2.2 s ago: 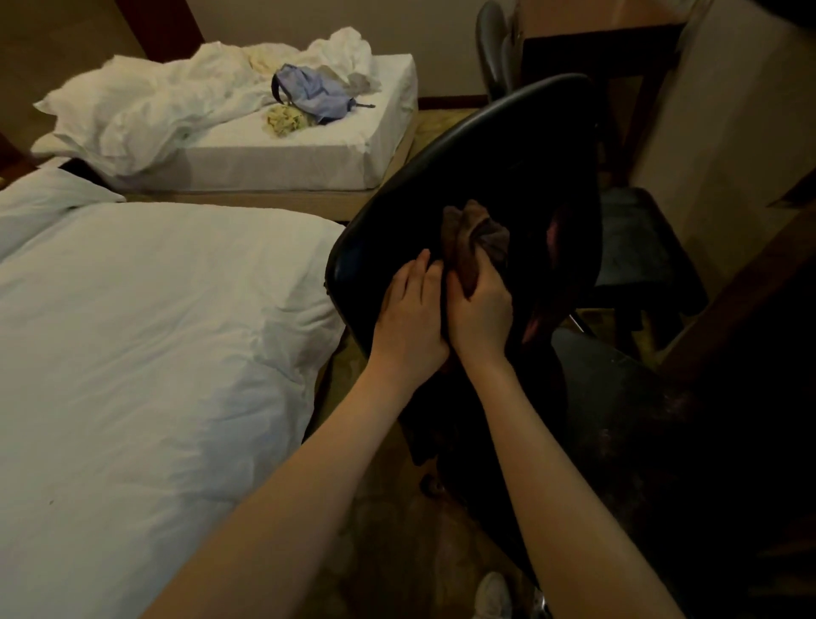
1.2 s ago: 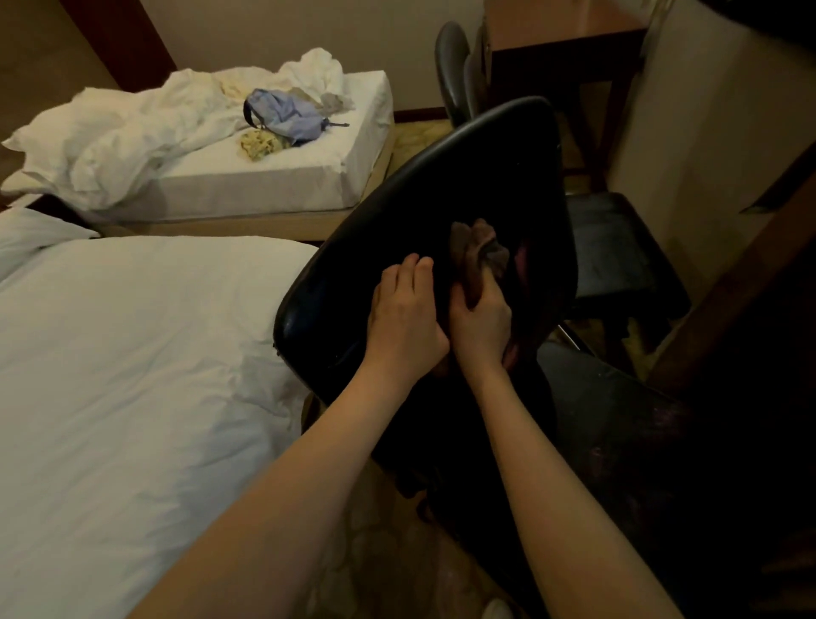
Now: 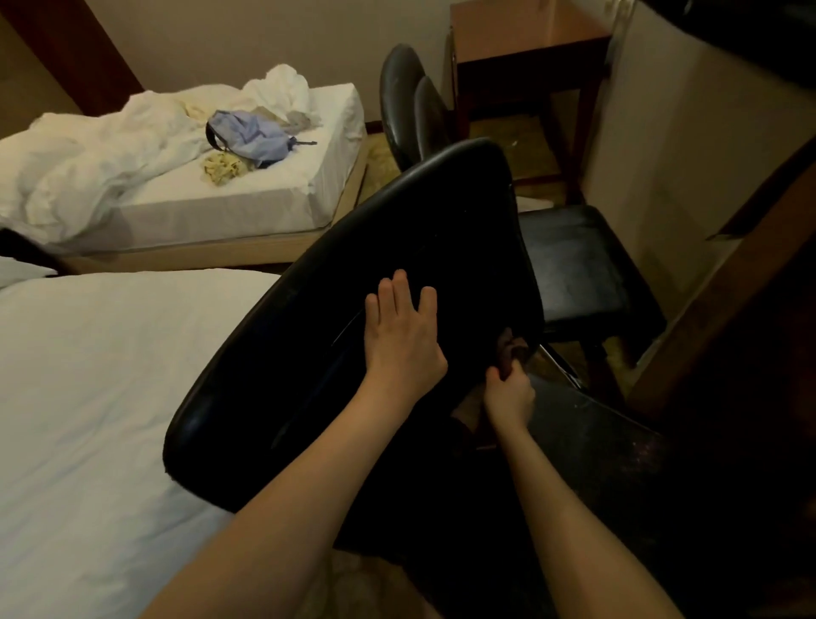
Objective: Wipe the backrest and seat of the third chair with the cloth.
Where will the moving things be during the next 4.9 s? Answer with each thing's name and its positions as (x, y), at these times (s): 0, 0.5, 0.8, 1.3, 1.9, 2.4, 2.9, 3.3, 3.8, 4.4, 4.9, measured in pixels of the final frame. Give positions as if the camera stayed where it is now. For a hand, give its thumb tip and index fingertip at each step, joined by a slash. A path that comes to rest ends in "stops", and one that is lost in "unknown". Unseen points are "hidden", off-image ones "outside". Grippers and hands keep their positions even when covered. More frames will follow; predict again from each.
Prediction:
brown cleaning cloth: (507, 352) (498, 229) (530, 327) (527, 240) (538, 350) (501, 363) (511, 392) (429, 613) (463, 478) (499, 472) (489, 432)
black leather swivel chair: (446, 428) (451, 406) (454, 412) (449, 409) (456, 407) (458, 412) (476, 443) (469, 446) (470, 465) (478, 454) (464, 416)
left hand: (431, 330)/(424, 279) (459, 289)/(453, 256) (464, 301)/(457, 256) (459, 328)/(448, 288) (463, 327)/(450, 287) (459, 310)/(448, 270) (463, 393)/(466, 363) (429, 487)/(436, 449) (416, 460)/(438, 433) (442, 463)/(451, 442) (478, 416)/(487, 393)
right hand: (492, 370)/(497, 363) (475, 263)/(490, 242) (511, 342)/(519, 334) (512, 254)/(522, 242) (525, 358)/(528, 357) (478, 378)/(495, 359) (499, 405)/(510, 392) (437, 546)/(439, 554) (460, 476)/(464, 453) (492, 482)/(494, 465) (477, 428)/(479, 420)

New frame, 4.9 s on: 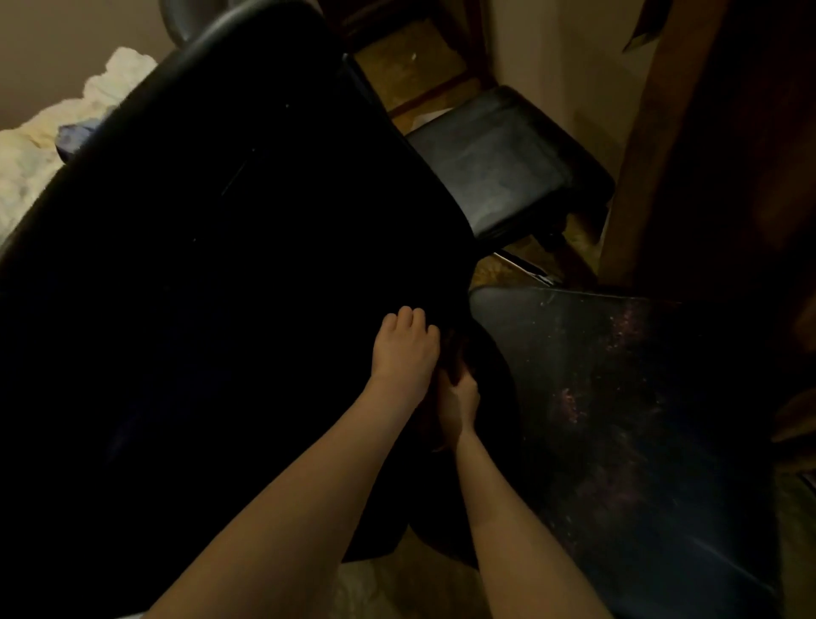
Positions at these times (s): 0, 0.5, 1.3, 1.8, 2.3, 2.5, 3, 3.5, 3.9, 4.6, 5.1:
brown cleaning cloth: (451, 364) (474, 292) (481, 299) (495, 363) (410, 418) (332, 439) (170, 568) (137, 543) (279, 572) (313, 585) (368, 517)
black leather swivel chair: (408, 357) (417, 346) (415, 333) (424, 381) (419, 469) (411, 491) (417, 465) (411, 518) (431, 515) (443, 507) (449, 499)
left hand: (424, 352)/(426, 322) (433, 334)/(433, 312) (434, 313)/(437, 289) (445, 356)/(458, 331) (356, 540)/(372, 523) (283, 603)/(303, 590) (223, 559)/(200, 534) (225, 541)/(233, 562) (234, 582)/(258, 555) (286, 555)/(301, 545) (304, 558)/(330, 539)
right hand: (435, 364)/(439, 355) (458, 308)/(460, 293) (473, 306)/(472, 305) (487, 372)/(487, 360) (405, 424)/(393, 380) (333, 445)/(319, 412) (165, 608)/(176, 542) (192, 569)/(168, 543) (276, 604)/(250, 586) (356, 586)/(329, 578) (414, 536)/(393, 528)

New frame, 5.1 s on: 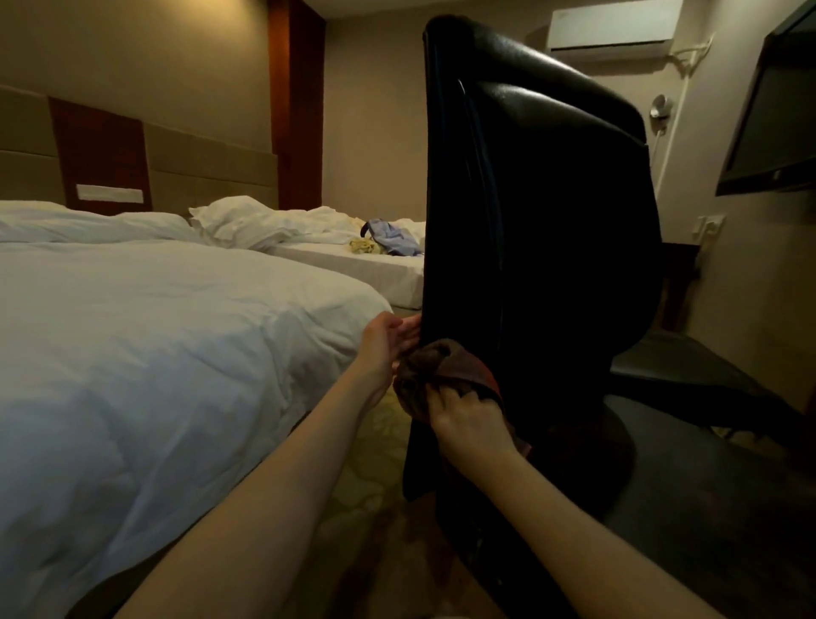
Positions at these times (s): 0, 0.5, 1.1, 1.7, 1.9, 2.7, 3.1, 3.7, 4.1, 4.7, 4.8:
brown cleaning cloth: (446, 380) (524, 313) (517, 419) (550, 432) (538, 436) (456, 471) (467, 479) (465, 476) (453, 520) (449, 517) (471, 474)
black leather swivel chair: (561, 376) (579, 407) (598, 395) (578, 403) (578, 400) (593, 419) (588, 422) (557, 453) (556, 457) (563, 477) (565, 476)
left hand: (401, 326)/(435, 326) (440, 331)/(455, 323) (479, 352)/(487, 341) (484, 374)/(474, 373) (480, 370)/(470, 368) (443, 483)/(449, 436) (453, 509)/(445, 469) (454, 509)/(445, 462) (444, 559)/(436, 511) (436, 537)/(430, 500) (455, 488)/(454, 453)
right hand: (456, 459)/(453, 418) (532, 343)/(531, 302) (514, 432)/(516, 391) (523, 436)/(524, 424) (505, 440)/(493, 421) (462, 480)/(434, 436) (476, 493)/(468, 447) (474, 492)/(469, 451) (478, 568)/(472, 526) (471, 538)/(463, 499) (491, 487)/(483, 444)

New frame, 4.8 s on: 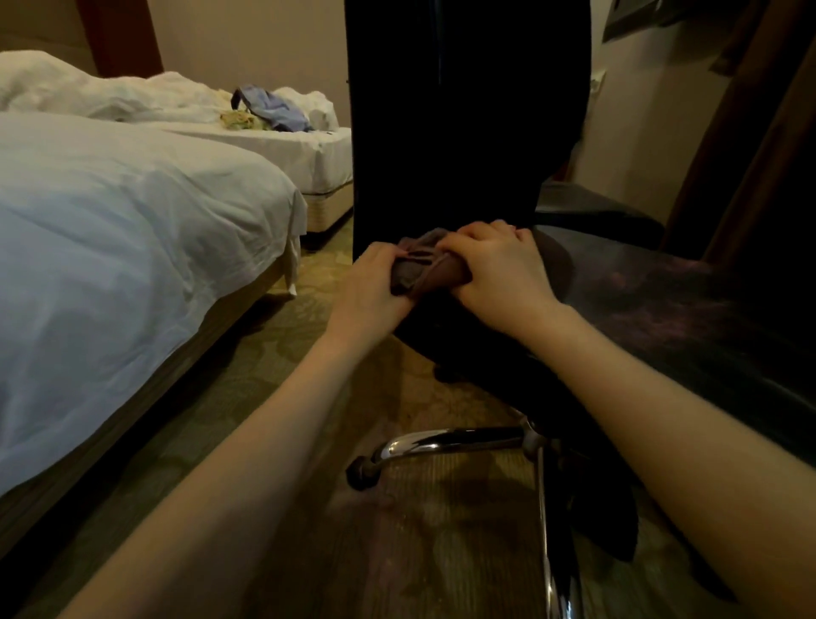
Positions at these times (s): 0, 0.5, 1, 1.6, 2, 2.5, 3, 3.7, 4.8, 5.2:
brown cleaning cloth: (427, 265) (433, 289) (426, 318) (519, 381) (537, 397) (655, 443) (741, 471) outside (691, 471) (629, 319)
black leather swivel chair: (516, 249) (507, 243) (509, 262) (522, 285) (542, 278) (556, 286) (577, 291) (611, 313) (592, 306) (576, 279)
left hand: (410, 288)/(404, 257) (406, 311)/(409, 269) (427, 346)/(416, 325) (514, 318)/(525, 308) (477, 311)/(497, 318) (503, 335)/(511, 329) (572, 357)/(579, 351) (706, 410)/(719, 407) (535, 349)/(561, 356) (460, 306)/(487, 303)
right hand: (450, 270)/(436, 234) (448, 305)/(436, 278) (410, 346)/(428, 268) (484, 393)/(493, 351) (522, 411)/(517, 359) (638, 454)/(644, 400) (713, 474)/(730, 424) outside (617, 477)/(591, 456) (644, 335)/(639, 287)

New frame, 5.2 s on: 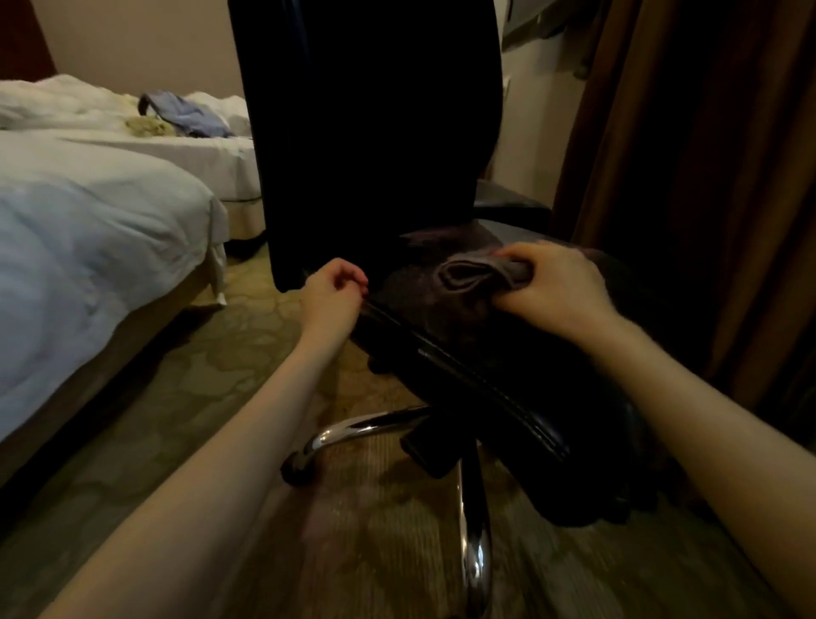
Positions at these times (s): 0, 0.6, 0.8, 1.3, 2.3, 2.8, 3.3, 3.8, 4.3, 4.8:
brown cleaning cloth: (474, 283) (426, 305) (433, 248) (374, 241) (341, 259) (362, 280) (428, 330) (467, 339) (530, 357) (592, 427)
black leather swivel chair: (440, 255) (438, 242) (453, 234) (450, 222) (463, 222) (503, 222) (499, 229) (504, 230) (513, 234) (505, 231)
left hand: (347, 288)/(366, 282) (342, 271)/(353, 266) (353, 274)/(347, 266) (349, 294)/(334, 293) (362, 320)/(350, 318) (417, 364)/(396, 364) (445, 381)/(415, 378) (404, 346)/(396, 349) (472, 305)/(469, 309) (509, 334)/(477, 342)
right hand: (483, 295)/(482, 256) (425, 317)/(427, 293) (426, 244)/(437, 233) (380, 249)/(382, 239) (349, 276)/(354, 274) (374, 296)/(362, 266) (444, 340)/(416, 307) (473, 366)/(449, 312) (527, 392)/(515, 326) (603, 485)/(576, 408)

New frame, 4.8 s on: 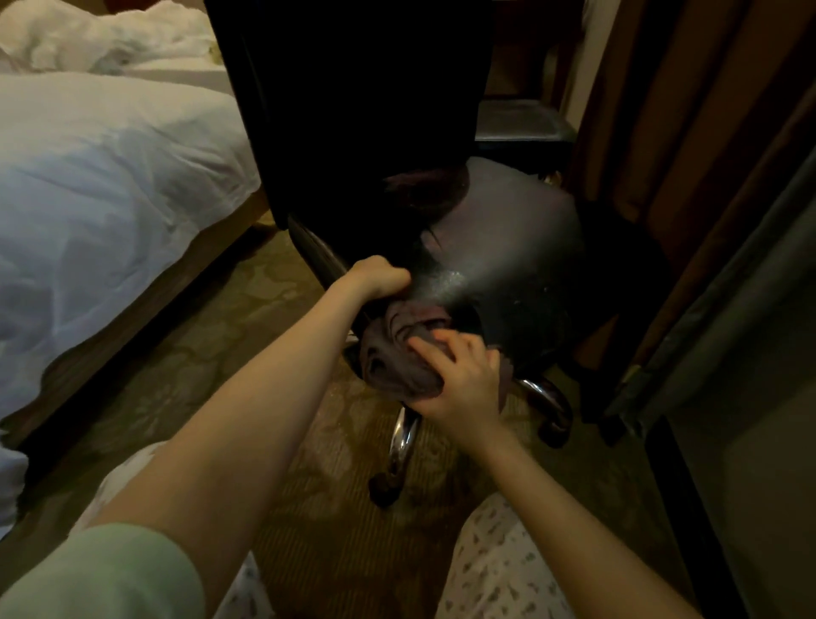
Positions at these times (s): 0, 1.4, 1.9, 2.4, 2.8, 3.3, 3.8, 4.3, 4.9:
brown cleaning cloth: (411, 351) (401, 251) (276, 362) (272, 242) (411, 176) (353, 232) (314, 332) (271, 295) (317, 302)
black leather swivel chair: (414, 191) (462, 187) (441, 192) (430, 190) (446, 190) (451, 188) (445, 192) (445, 200) (441, 201)
left hand: (402, 278)/(389, 282) (290, 271)/(304, 266) (227, 278)/(250, 275) (248, 224)/(251, 209) (276, 253)/(281, 249) (271, 272)/(274, 261) (270, 281)/(275, 284) (226, 279)/(236, 284) (295, 255)/(301, 257)
right hand: (396, 386)/(410, 337) (394, 264)/(413, 231) (275, 380)/(285, 388) (278, 255)/(275, 218) (415, 177)/(428, 155) (351, 237)/(353, 213) (314, 350)/(309, 337) (248, 310)/(251, 309) (318, 339)/(317, 296)

